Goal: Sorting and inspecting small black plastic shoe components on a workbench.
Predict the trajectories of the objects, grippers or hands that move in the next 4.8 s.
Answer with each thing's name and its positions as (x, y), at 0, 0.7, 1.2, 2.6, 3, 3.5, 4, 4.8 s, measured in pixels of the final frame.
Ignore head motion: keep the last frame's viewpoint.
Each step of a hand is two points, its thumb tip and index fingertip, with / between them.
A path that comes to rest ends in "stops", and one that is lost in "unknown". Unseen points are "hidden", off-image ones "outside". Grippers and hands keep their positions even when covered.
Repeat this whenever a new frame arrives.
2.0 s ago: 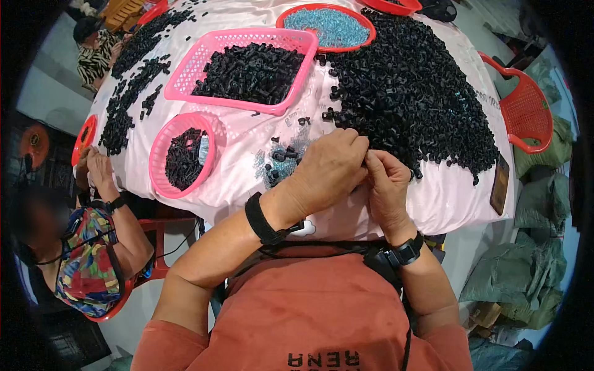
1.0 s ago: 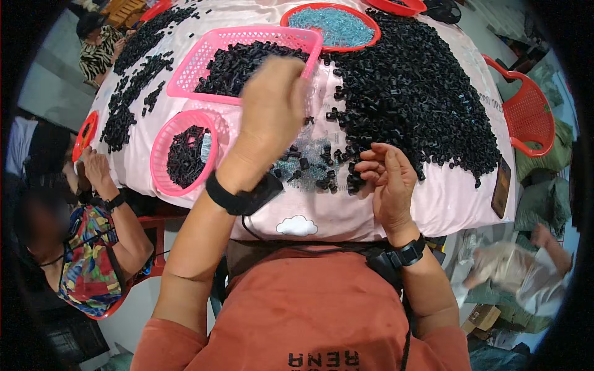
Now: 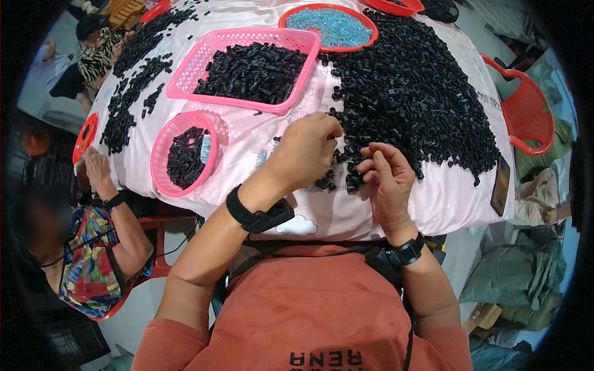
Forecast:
small black plastic component: hidden hidden (347, 157) (358, 157) (365, 156) (372, 155) (373, 153) (360, 152)
left hand: (330, 139)/(337, 131) (320, 171)/(327, 167) (335, 161)/(340, 155) (353, 161)/(363, 149) (347, 159)/(351, 153) (341, 167)/(343, 164) (350, 171)/(350, 167) (353, 156)/(358, 144)
right hand: (378, 152)/(370, 144) (376, 155)/(369, 146) (370, 156)/(362, 149) (361, 161)/(360, 151) (369, 156)/(364, 150) (378, 152)/(372, 150) (378, 153)/(372, 145) (372, 155)/(367, 150)

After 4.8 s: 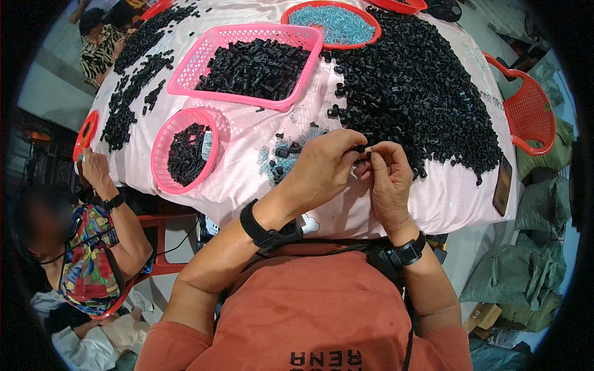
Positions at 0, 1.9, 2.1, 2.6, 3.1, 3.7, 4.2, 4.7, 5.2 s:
small black plastic component: (363, 149) (360, 152) (359, 152) (361, 154) (359, 158) (365, 151) (371, 148) stops
left hand: (356, 153)/(361, 142) (350, 153)/(352, 145) (349, 153)/(352, 145) (354, 145)/(353, 144) (355, 148)/(354, 147) (356, 152)/(362, 142) (359, 146)/(359, 143) (368, 163)/(368, 154) (361, 148)/(358, 145)
right hand: (375, 152)/(370, 147) (364, 156)/(356, 145) (363, 158)/(355, 145) (363, 157)/(357, 149) (359, 160)/(356, 154) (365, 156)/(362, 150) (369, 154)/(367, 146) (377, 152)/(374, 145) (375, 150)/(370, 144)

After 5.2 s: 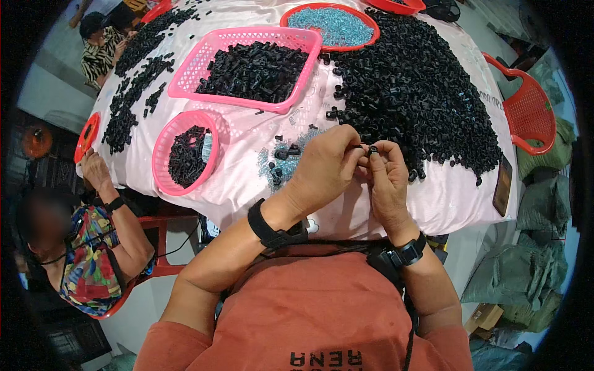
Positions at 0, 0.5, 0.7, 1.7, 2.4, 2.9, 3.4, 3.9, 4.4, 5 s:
small black plastic component: (373, 149) (364, 151) (364, 151) hidden (368, 159) (366, 161) (369, 159) (371, 157) hidden hidden
left hand: (359, 150)/(356, 146) (356, 147)/(361, 141) (354, 145)/(359, 139) (367, 159)/(379, 131) (362, 175)/(371, 146) (362, 171)/(365, 151) (369, 173)/(370, 152) (367, 170)/(368, 146) (375, 173)/(373, 156) (333, 146)/(333, 142)
right hand: (373, 152)/(369, 145) (364, 156)/(362, 149) (364, 156)/(361, 149) (371, 154)/(360, 151) (372, 155)/(360, 156) (367, 157)/(358, 163) (374, 157)/(364, 161) (376, 156)/(365, 158) (388, 153)/(370, 157) (398, 152)/(378, 134)

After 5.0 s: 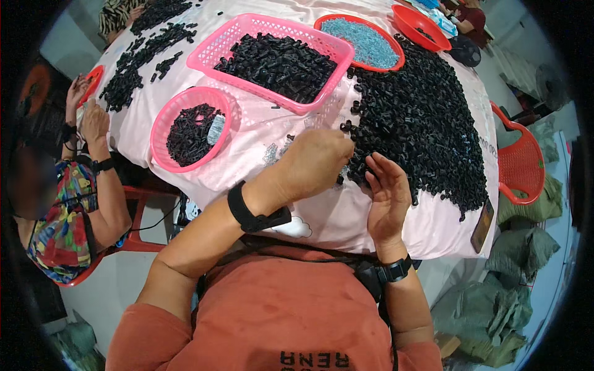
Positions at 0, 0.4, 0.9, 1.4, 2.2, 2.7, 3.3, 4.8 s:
small black plastic component: hidden hidden hidden (370, 168) (376, 150) (372, 164) (375, 165) (365, 174)
left hand: (342, 158)/(343, 153) (346, 185)/(343, 182) (354, 183)/(356, 178) (367, 170)/(367, 165) (329, 182)/(329, 180) (334, 182)/(338, 178) (338, 195)/(337, 191) (367, 169)/(364, 162)
right hand: (403, 177)/(385, 156) (409, 181)/(392, 156) (399, 178)/(390, 156) (375, 172)/(370, 162) (379, 153)/(377, 139) (372, 170)/(369, 160) (378, 171)/(375, 161) (364, 178)/(361, 165)

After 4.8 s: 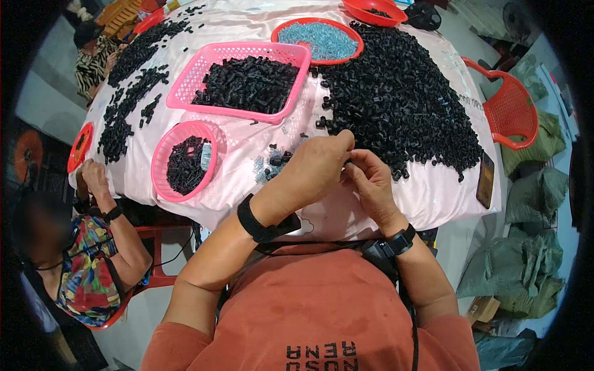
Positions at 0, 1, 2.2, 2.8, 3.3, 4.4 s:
small black plastic component: (348, 161) hidden hidden (365, 142) stops
left hand: (348, 156)/(344, 150) (355, 152)/(345, 152) (354, 141)/(344, 144) (327, 171)/(328, 167) (329, 163)/(328, 161) (339, 173)/(337, 171)
right hand: (349, 166)/(344, 154) (352, 162)/(346, 156) (354, 150)/(349, 145) (362, 145)/(362, 141) (358, 147)/(358, 141) (366, 144)/(362, 140)

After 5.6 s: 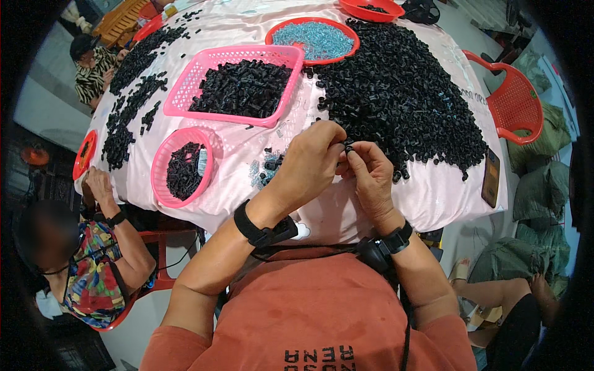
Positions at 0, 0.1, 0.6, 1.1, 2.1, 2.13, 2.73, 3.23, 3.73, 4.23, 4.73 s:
small black plastic component: (349, 148) (348, 150) hidden hidden (334, 148) (332, 148) (351, 157) hidden hidden hidden hidden
left hand: (338, 145)/(340, 136) (340, 146)/(341, 137) (347, 146)/(351, 143) (336, 163)/(348, 140) (332, 159)/(341, 143) (331, 160)/(340, 144) (349, 166)/(352, 150) (279, 97)/(273, 70) (314, 156)/(315, 149) (320, 160)/(320, 155) (334, 167)/(334, 160)
right hand: (349, 152)/(346, 148) (348, 154)/(345, 149) (351, 151)/(343, 148) (342, 149)/(331, 150) (337, 148)/(327, 159) (337, 148)/(326, 159) (360, 149)/(344, 158) (364, 146)/(347, 144) (362, 147)/(350, 132) (364, 148)/(353, 134) (366, 149)/(356, 131)

